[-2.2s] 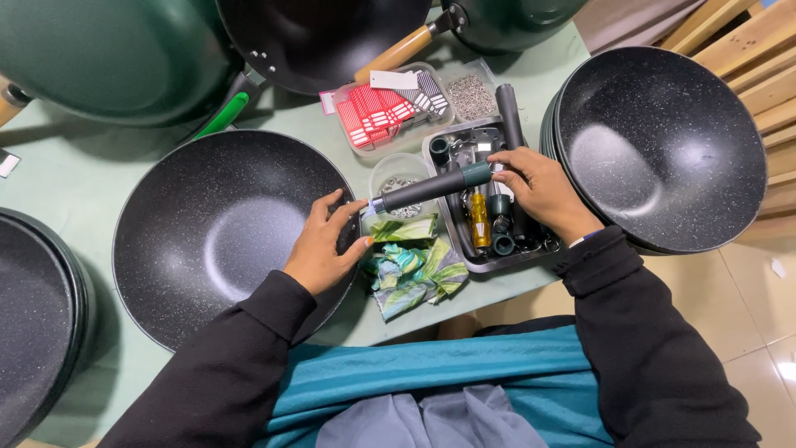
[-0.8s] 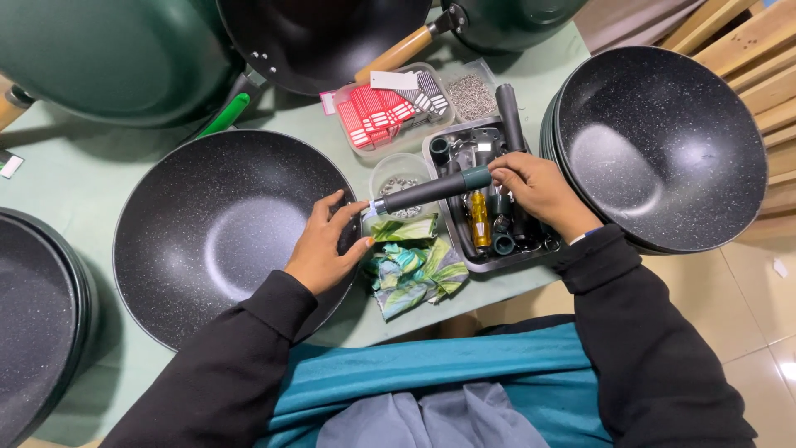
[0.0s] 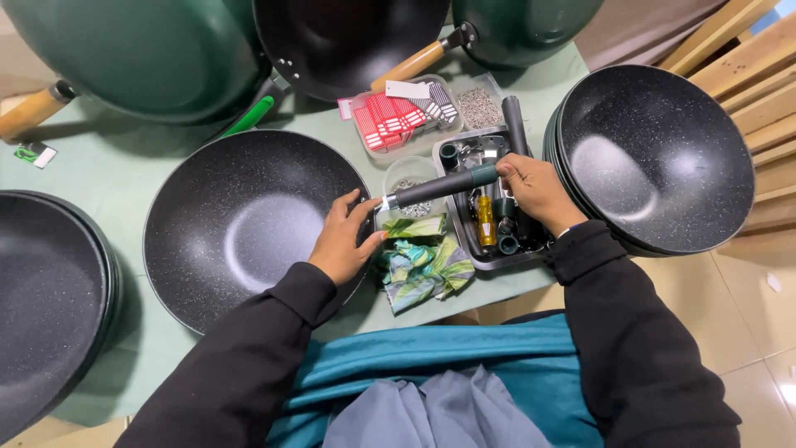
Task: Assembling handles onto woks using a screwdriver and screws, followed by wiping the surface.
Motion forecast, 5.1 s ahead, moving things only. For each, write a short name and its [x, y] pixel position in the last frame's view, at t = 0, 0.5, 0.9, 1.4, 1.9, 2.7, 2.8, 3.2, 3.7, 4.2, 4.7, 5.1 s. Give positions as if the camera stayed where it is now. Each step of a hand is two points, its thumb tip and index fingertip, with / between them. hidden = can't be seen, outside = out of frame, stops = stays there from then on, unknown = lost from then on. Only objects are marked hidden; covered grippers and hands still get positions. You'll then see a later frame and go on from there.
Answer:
left hand: [385, 232]/[379, 200] [383, 230]/[377, 199] [383, 233]/[377, 198] [381, 234]/[376, 198] [381, 234]/[375, 197] [358, 218]/[362, 200] [360, 221]/[364, 203] [381, 233]/[374, 199] [380, 234]/[374, 200] [375, 227]/[373, 203] [425, 117]/[424, 115] [459, 98]/[460, 96]
right hand: [500, 161]/[494, 179] [512, 149]/[499, 153] [505, 169]/[498, 167] [504, 170]/[499, 176] [501, 171]/[497, 178] [514, 145]/[503, 150] [515, 145]/[505, 150] [500, 180]/[495, 176] [496, 179]/[495, 182] [501, 165]/[498, 173] [496, 64]/[494, 67] [485, 87]/[483, 84]

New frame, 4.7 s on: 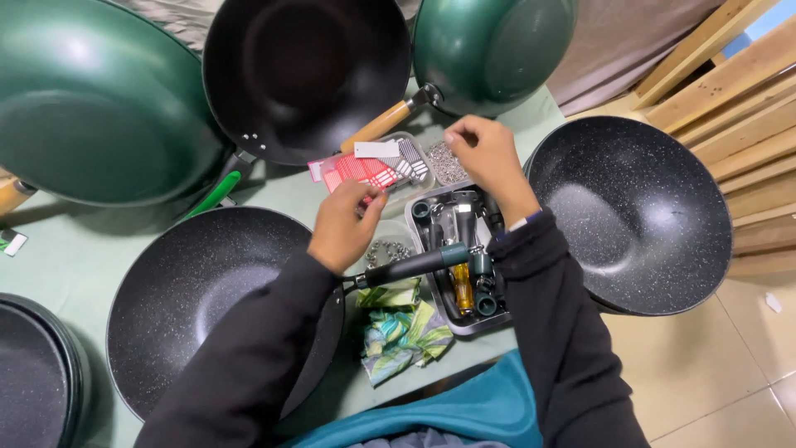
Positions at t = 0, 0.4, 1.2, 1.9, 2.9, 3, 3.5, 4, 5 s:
thin metal ball chain: hidden hidden hidden [433, 151] [432, 142] [432, 141] [431, 141] [427, 144] [418, 138]
left hand: [383, 200]/[383, 197] [425, 161]/[426, 158] [435, 168]/[432, 164] [425, 155]/[430, 143] [422, 143]/[424, 141] [421, 144]/[424, 141] [419, 142]/[425, 138] [413, 140]/[420, 132] [405, 137]/[415, 132]
right hand: [450, 139]/[448, 141] [449, 148]/[447, 145] [442, 163]/[444, 161] [436, 147]/[435, 147] [452, 127]/[445, 119] [450, 129]/[443, 119] [449, 128]/[441, 118] [439, 148]/[431, 137] [427, 139]/[422, 126]

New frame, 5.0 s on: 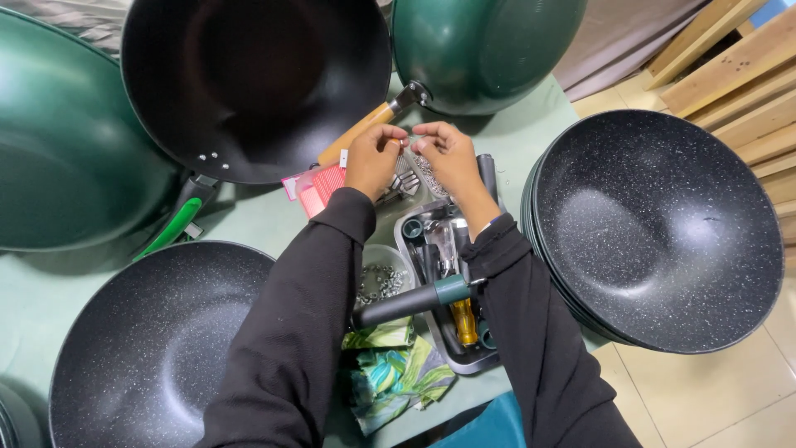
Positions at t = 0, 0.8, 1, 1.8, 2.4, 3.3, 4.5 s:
red striped tag with white back: [345, 158] [379, 158] [380, 159] [383, 156] [346, 153] [215, 385] [193, 414]
thin metal ball chain: [409, 143] hidden hidden hidden [375, 144] [249, 351] [246, 397]
left hand: [394, 142]/[406, 136] [367, 163]/[374, 152] [370, 171]/[376, 152] [374, 162]/[372, 162] [347, 149]/[352, 145] [235, 346]/[251, 323] [248, 377]/[253, 367]
right hand: [421, 145]/[414, 129] [391, 152]/[382, 144] [389, 162]/[383, 150] [388, 173]/[389, 162] [389, 154]/[394, 151] [246, 345]/[239, 329] [254, 397]/[253, 392]

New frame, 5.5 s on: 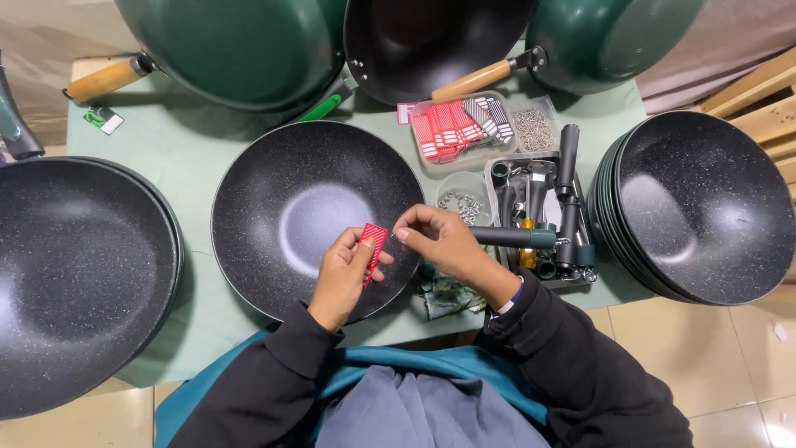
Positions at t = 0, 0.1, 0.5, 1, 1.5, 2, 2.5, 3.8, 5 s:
left hand: [370, 241]/[378, 236] [372, 242]/[380, 239] [380, 249]/[388, 246] [383, 252]/[392, 250] [381, 252]/[389, 244] [378, 253]/[388, 238] [378, 250]/[388, 245] [378, 249]/[389, 252] [387, 243]/[391, 248]
right hand: [399, 234]/[395, 232] [399, 233]/[397, 232] [394, 235]/[391, 234] [393, 238]/[389, 237] [392, 242]/[391, 237] [390, 244]/[388, 239] [389, 243]/[386, 240] [388, 246]/[384, 245] [394, 229]/[392, 232]

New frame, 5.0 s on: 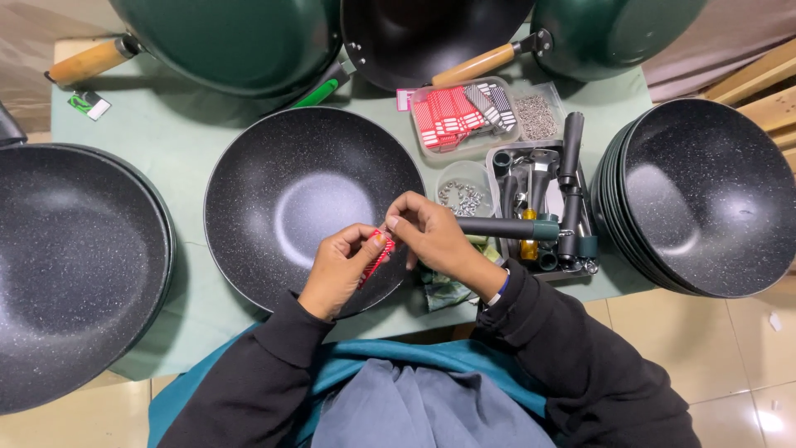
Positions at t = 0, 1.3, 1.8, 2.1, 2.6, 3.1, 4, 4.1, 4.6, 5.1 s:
red striped tag with white back: [379, 253] [362, 250] [372, 247] [373, 228] hidden hidden [371, 246] [370, 245] stops
thin metal ball chain: [384, 230] [373, 223] [370, 222] [376, 223] [373, 224] [373, 225] [375, 224] [375, 224] [376, 223] [367, 225]
left hand: [385, 233]/[389, 238] [351, 218]/[351, 214] [356, 222]/[358, 217] [367, 222]/[366, 222] [371, 225]/[373, 226] [373, 228]/[375, 228] [374, 226]/[374, 225] [374, 226]/[375, 225] [367, 223]/[373, 223] [361, 222]/[365, 219]
right hand: [392, 219]/[390, 222] [386, 223]/[381, 214] [386, 220]/[381, 216] [385, 218]/[380, 216] [382, 223]/[373, 216] [383, 220]/[374, 217] [381, 225]/[378, 209] [380, 224]/[379, 206] [387, 222]/[384, 196] [382, 222]/[377, 210]

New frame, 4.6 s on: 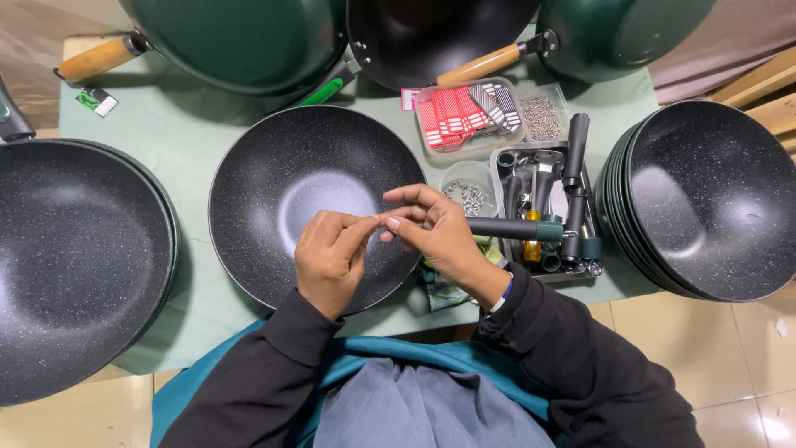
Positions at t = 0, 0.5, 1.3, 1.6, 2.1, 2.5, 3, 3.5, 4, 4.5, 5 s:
red striped tag with white back: [371, 242] [368, 240] [381, 256] [383, 258] [381, 257] [370, 243] [379, 235] [385, 239] hidden hidden hidden
thin metal ball chain: [379, 221] [370, 224] [371, 232] [370, 232] [372, 239] [364, 224] [363, 224] [373, 228] [371, 226] stops
left hand: [370, 222]/[376, 221] [364, 221]/[368, 218] [370, 221]/[376, 222] [373, 221]/[380, 222] [371, 222]/[379, 223] [340, 209]/[344, 209] [337, 207]/[343, 207] [358, 215]/[357, 208] [363, 220]/[360, 216] stops
right hand: [390, 221]/[388, 195] [385, 221]/[380, 209] [373, 232]/[371, 215] [374, 232]/[370, 217] [375, 234]/[374, 227] [382, 217]/[384, 211] [378, 219]/[382, 214] [378, 220]/[380, 211] [374, 226]/[374, 217] stops

